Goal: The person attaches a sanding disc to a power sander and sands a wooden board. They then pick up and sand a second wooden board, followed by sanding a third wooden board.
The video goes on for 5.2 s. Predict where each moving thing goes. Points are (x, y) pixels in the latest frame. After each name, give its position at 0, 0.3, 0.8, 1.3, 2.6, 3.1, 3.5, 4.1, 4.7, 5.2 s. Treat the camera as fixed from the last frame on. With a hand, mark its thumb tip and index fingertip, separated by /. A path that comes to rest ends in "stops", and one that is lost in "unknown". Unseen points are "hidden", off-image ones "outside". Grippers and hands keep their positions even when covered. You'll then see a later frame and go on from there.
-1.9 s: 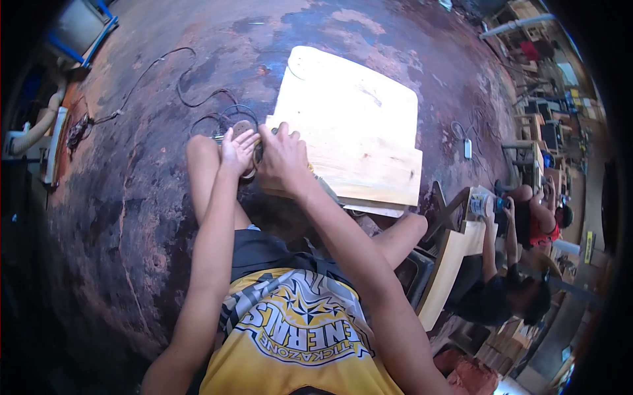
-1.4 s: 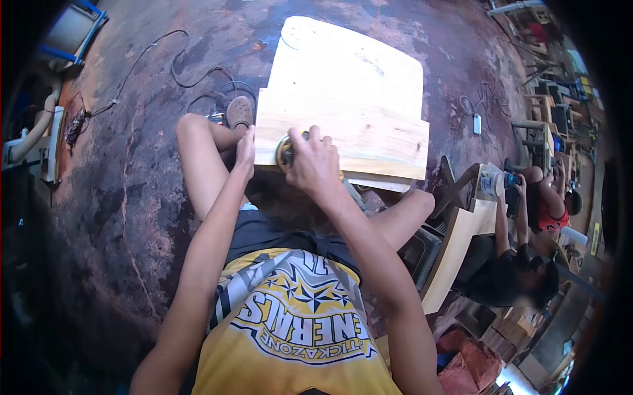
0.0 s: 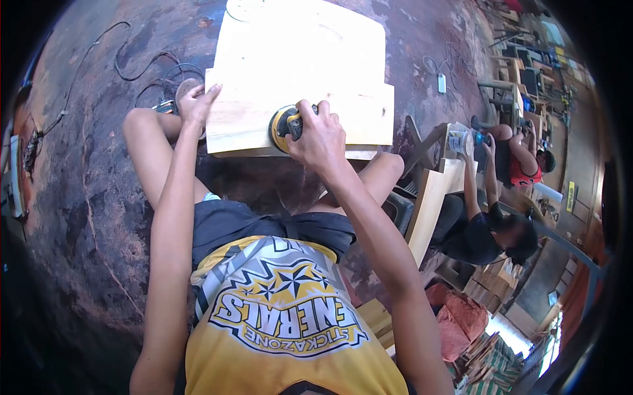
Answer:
yellow and black power sander: (294, 126) (290, 121) (226, 84) (232, 61) (388, 95) (406, 118) (400, 140) (350, 116) (251, 116) (266, 133)
curved light wooden board: (301, 109) (301, 108) (279, 105) (267, 104) (337, 105) (356, 109) (355, 111) (341, 110) (312, 108) (332, 113)
left hand: (221, 83)/(208, 85) (218, 73)/(207, 76) (181, 78)/(209, 77) (183, 79)/(210, 77) (261, 94)/(251, 63) (266, 91)/(258, 60) (268, 76)/(268, 47) (263, 127)/(268, 97) (172, 100)/(197, 101) (201, 100)/(191, 88)
right hand: (295, 135)/(302, 108) (288, 127)/(297, 100) (218, 82)/(212, 47) (224, 49)/(231, 24) (393, 79)/(406, 70) (412, 105)/(427, 100) (401, 130)/(418, 123) (342, 114)/(353, 92) (215, 106)/(218, 78) (229, 116)/(234, 94)

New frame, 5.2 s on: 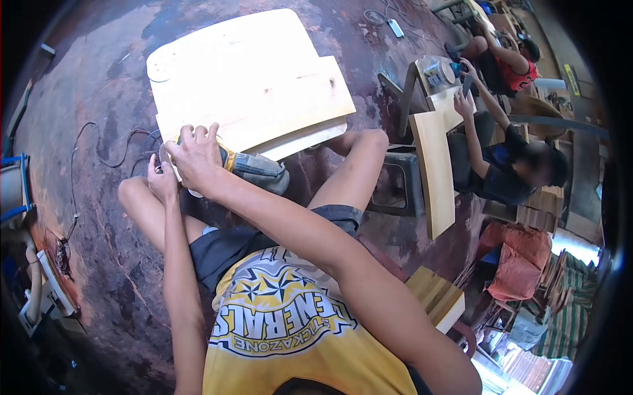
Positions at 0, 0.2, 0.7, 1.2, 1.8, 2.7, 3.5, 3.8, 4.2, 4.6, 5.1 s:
yellow and black power sander: (218, 161) (239, 146) (291, 110) (322, 105) (352, 101) (349, 79) (323, 62) (294, 63) (259, 72) (221, 84) (169, 111)
curved light wooden board: (262, 114) (268, 108) (271, 104) (259, 104) (284, 98) (259, 101) (254, 101) (249, 102) (243, 112) (229, 116) (226, 123)
left hand: (165, 159)/(155, 153) (176, 144)/(165, 130) (214, 128)/(198, 106) (211, 116)/(190, 98) (208, 116)/(190, 98) (208, 116)/(190, 96) (221, 121)/(190, 97) (224, 121)/(190, 96) (208, 119)/(187, 100) (171, 147)/(161, 130) (179, 175)/(174, 168)
right hand: (181, 163)/(175, 145) (208, 146)/(203, 126) (285, 111)/(285, 90) unknown

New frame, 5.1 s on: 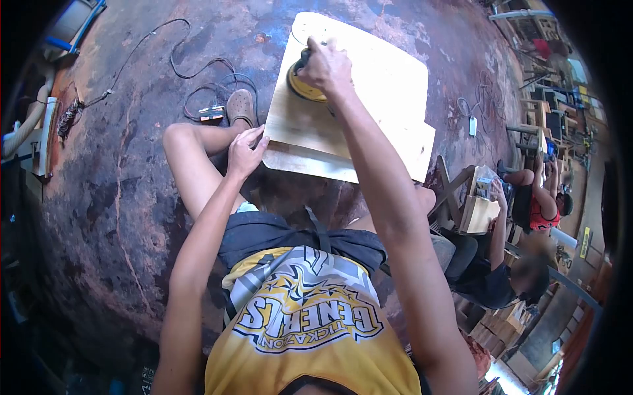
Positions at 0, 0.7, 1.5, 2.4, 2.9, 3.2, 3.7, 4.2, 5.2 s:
yellow and black power sander: (309, 77) (302, 140) (396, 160) (430, 158) (408, 141) (392, 146) (377, 134) (373, 129) (362, 140)
curved light wooden board: (348, 128) (370, 137) (372, 137) (359, 132) (356, 128) (358, 131) (354, 130) stops
left hand: (266, 135)/(263, 124) (301, 138)/(294, 113) (372, 157)/(379, 132) (347, 139)/(353, 108) (343, 133)/(349, 110) (342, 127)/(346, 104) (338, 123)/(347, 108) (336, 119)/(342, 103) (333, 113)/(339, 102)
right hand: (305, 65)/(310, 41) (275, 127)/(285, 104) (391, 162)/(408, 150) (432, 150)/(446, 139) (410, 132)/(424, 118) (395, 140)/(406, 124) (378, 124)/(390, 106) (374, 119)/(385, 104) (364, 134)/(376, 115)

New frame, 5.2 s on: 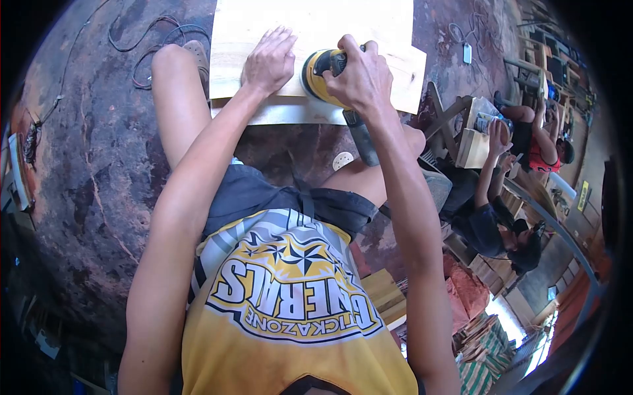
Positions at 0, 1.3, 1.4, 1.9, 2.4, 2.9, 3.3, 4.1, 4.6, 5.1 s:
yellow and black power sander: (328, 77) (311, 69) (310, 61) (309, 69) (303, 50) (268, 51) (279, 67) (228, 44) (224, 44) (242, 62)
curved light wooden board: (316, 65) (308, 62) (306, 62) (304, 62) (307, 64) (308, 60) (307, 63) (302, 56) (293, 60) (322, 63)
left hand: (288, 47)/(294, 32) (270, 39)/(276, 24) (271, 40)/(277, 23) (268, 38)/(275, 24) (246, 70)/(236, 45) (214, 75)/(191, 65) (219, 75)/(206, 62) (208, 85)/(204, 71) (199, 87)/(204, 73) (173, 52)/(184, 41)
right hand: (330, 69)/(345, 44) (313, 60)/(329, 34) (310, 48)/(326, 23) (312, 64)/(325, 41) (298, 38)/(311, 10) (263, 40)/(276, 11) (277, 59)/(289, 30) (219, 34)/(225, 6) (212, 27)/(219, 10) (224, 53)/(224, 24)

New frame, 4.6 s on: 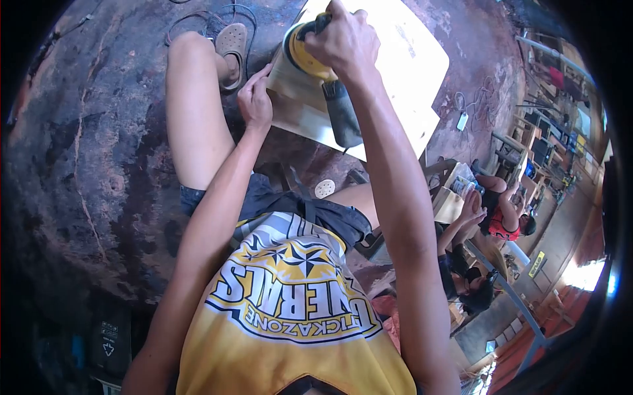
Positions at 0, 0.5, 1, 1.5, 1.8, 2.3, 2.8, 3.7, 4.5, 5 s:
yellow and black power sander: (314, 49) (325, 75) (361, 132) (399, 127) (418, 122) (426, 115) (423, 105) (425, 103) (421, 135) (406, 131)
curved light wooden board: (354, 91) (361, 98) (361, 92) (367, 96) (359, 95) stops
left hand: (260, 73)/(269, 62) (255, 27)/(264, 23) (325, 43)/(337, 25) (348, 116)/(364, 87) (337, 89)/(354, 59) (337, 84)/(353, 58) unknown
right hand: (315, 29)/(325, 17) (317, 59)/(329, 35) (351, 107)/(364, 87) (401, 121)/(417, 106) (424, 112)/(442, 104) (436, 107)/(449, 103) (430, 96)/(443, 90) (438, 93)/(447, 87) (426, 126)/(445, 119) (411, 124)/(428, 113)

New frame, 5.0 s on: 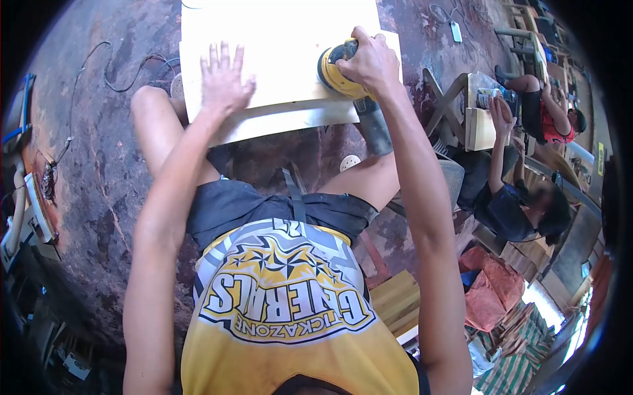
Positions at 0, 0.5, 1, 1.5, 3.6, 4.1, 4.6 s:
yellow and black power sander: (345, 69) (379, 75) (403, 55) (365, 35) hidden hidden (364, 71)
left hand: (253, 73)/(243, 44) (330, 57)/(334, 35) (363, 52)/(361, 28) (299, 76)/(290, 44) unknown
right hand: (342, 58)/(355, 35) (381, 63)/(404, 47) (409, 42)/(428, 32) (366, 23)/(377, 3) unknown

